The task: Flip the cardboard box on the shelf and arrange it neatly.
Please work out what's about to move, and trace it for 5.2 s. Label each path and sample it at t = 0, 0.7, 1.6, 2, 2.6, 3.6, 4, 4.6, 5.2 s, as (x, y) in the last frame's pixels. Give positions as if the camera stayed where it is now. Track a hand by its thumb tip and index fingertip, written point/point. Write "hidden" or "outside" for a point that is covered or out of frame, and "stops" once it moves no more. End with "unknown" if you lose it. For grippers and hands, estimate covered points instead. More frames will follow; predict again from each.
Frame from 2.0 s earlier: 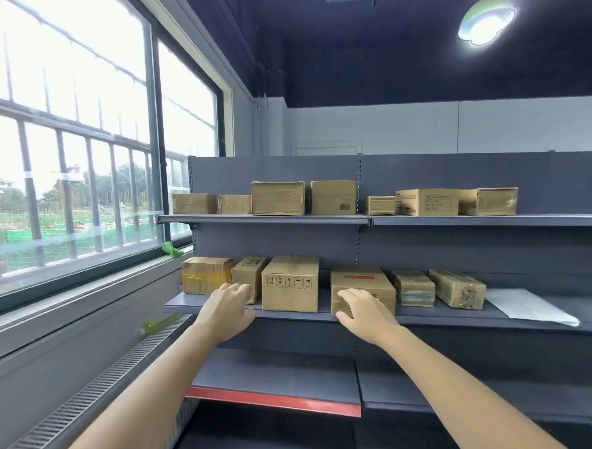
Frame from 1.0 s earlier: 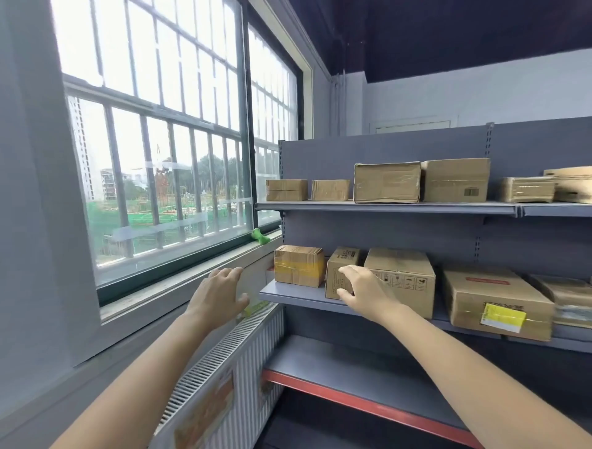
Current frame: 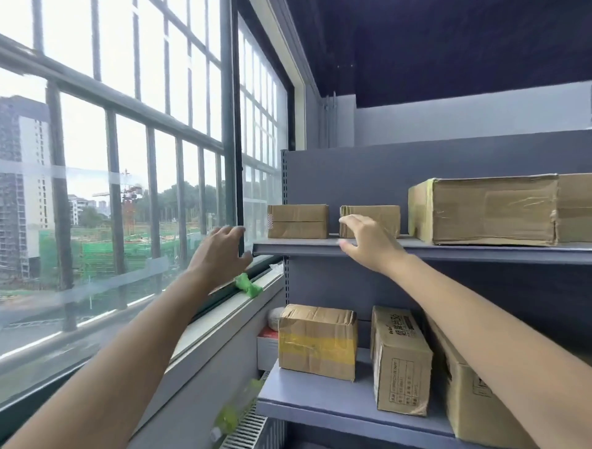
small cardboard box with yellow-marked white label: (298, 221) (298, 221) (292, 212) (300, 208) (328, 283) (315, 304) (323, 305) (323, 292) (318, 309)
left hand: (249, 252)/(243, 227) (272, 207)/(267, 196) (267, 192)/(265, 194) (265, 197)/(255, 199) (289, 271)/(286, 253) (279, 276)/(278, 260) (295, 253)/(295, 250) (317, 307)/(293, 268) (304, 339)/(302, 302)
right hand: (341, 239)/(341, 218) (319, 206)/(329, 197) (317, 193)/(319, 200) (332, 207)/(347, 191) (365, 307)/(380, 271) (356, 303)/(369, 291) (351, 323)/(353, 304) (345, 314)/(346, 309) (325, 330)/(338, 303)

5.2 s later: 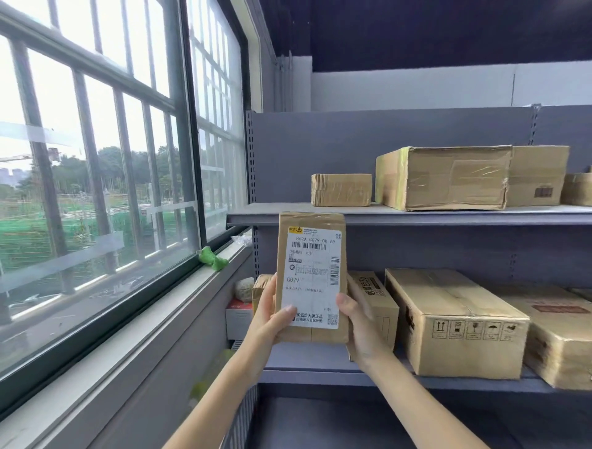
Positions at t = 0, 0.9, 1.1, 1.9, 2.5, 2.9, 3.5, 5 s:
small cardboard box with yellow-marked white label: (312, 277) (280, 206) (253, 155) (265, 190) stops
small cardboard box with shipping label and handwritten sticker: (341, 190) (341, 190) (341, 190) (341, 190) (341, 190) (341, 190) (341, 190) (323, 167)
left hand: (305, 307)/(293, 271) (268, 240)/(264, 215) (261, 189)/(251, 166) (254, 196)/(238, 159) (260, 193)/(253, 166) (262, 190)/(255, 160) (331, 170)/(332, 152) (300, 188)/(295, 166)
right hand: (326, 296)/(327, 269) (284, 266)/(299, 212) (259, 192)/(278, 144) (285, 184)/(279, 168) (289, 185)/(287, 165) (300, 176)/(298, 156) (357, 180)/(364, 169) (356, 154)/(386, 141)

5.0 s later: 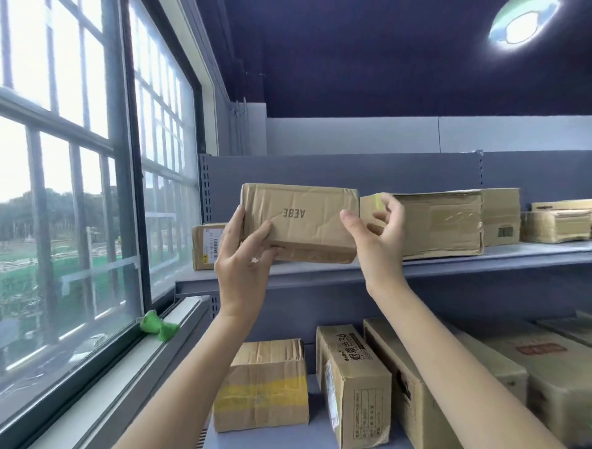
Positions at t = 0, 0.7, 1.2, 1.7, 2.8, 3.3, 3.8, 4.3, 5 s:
small cardboard box with shipping label and handwritten sticker: (300, 222) (367, 302) (400, 354) (416, 339) (422, 391) (407, 387) (400, 371) (419, 351) (390, 304)
left hand: (273, 249)/(266, 222) (347, 261)/(306, 263) (356, 303)/(367, 319) (420, 375)/(388, 293) (412, 360)/(413, 339) (368, 324)/(365, 314) (384, 334)/(368, 311) (418, 379)/(390, 318) (355, 311)/(345, 228)
right hand: (341, 208)/(372, 192) (371, 344)/(414, 281) (430, 343)/(424, 298) (442, 304)/(421, 310) (452, 342)/(465, 298) (441, 375)/(422, 348) (424, 407)/(417, 364) (433, 369)/(432, 326) (414, 304)/(377, 264)

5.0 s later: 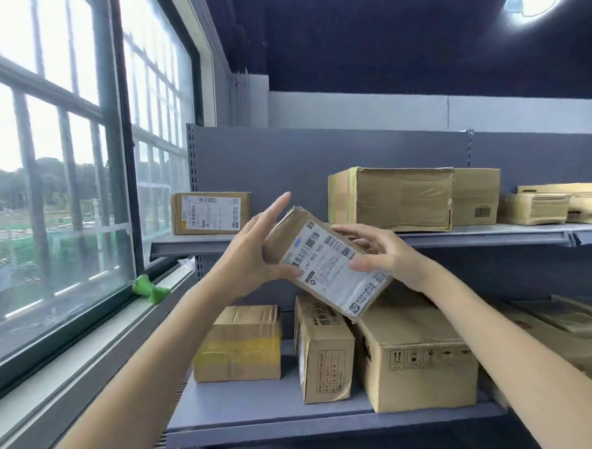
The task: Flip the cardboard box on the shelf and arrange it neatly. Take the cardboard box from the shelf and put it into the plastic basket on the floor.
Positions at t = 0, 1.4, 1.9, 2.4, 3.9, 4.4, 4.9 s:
small cardboard box with shipping label and handwritten sticker: (327, 263) (299, 217) (295, 214) (305, 213) stops
large cardboard box with yellowish tape and handwriting: (392, 199) (392, 199) (392, 199) (392, 199) (469, 194) (497, 267) (547, 342)
left hand: (302, 271)/(292, 193) (288, 217)/(282, 190) (286, 218)/(289, 192) (301, 199)/(297, 173) (425, 221)/(407, 201) (431, 296)/(425, 271) (487, 378)/(477, 346)
right hand: (347, 264)/(325, 230) (307, 208)/(298, 196) (307, 206)/(298, 196) (338, 182)/(317, 163) (513, 234)/(511, 210) (556, 311)/(566, 283) outside

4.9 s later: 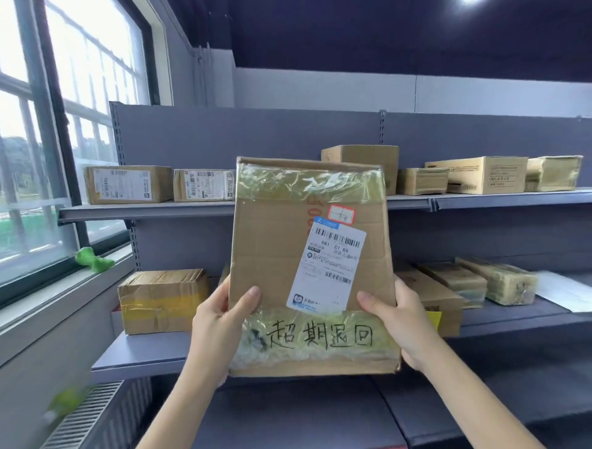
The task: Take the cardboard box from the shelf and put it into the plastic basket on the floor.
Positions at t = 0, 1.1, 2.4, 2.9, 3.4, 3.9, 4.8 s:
large cardboard box with yellowish tape and handwriting: (313, 267) outside outside outside outside outside outside
left hand: (257, 289)/(259, 270) outside outside outside outside outside outside
right hand: (355, 292)/(363, 272) outside outside outside outside outside outside

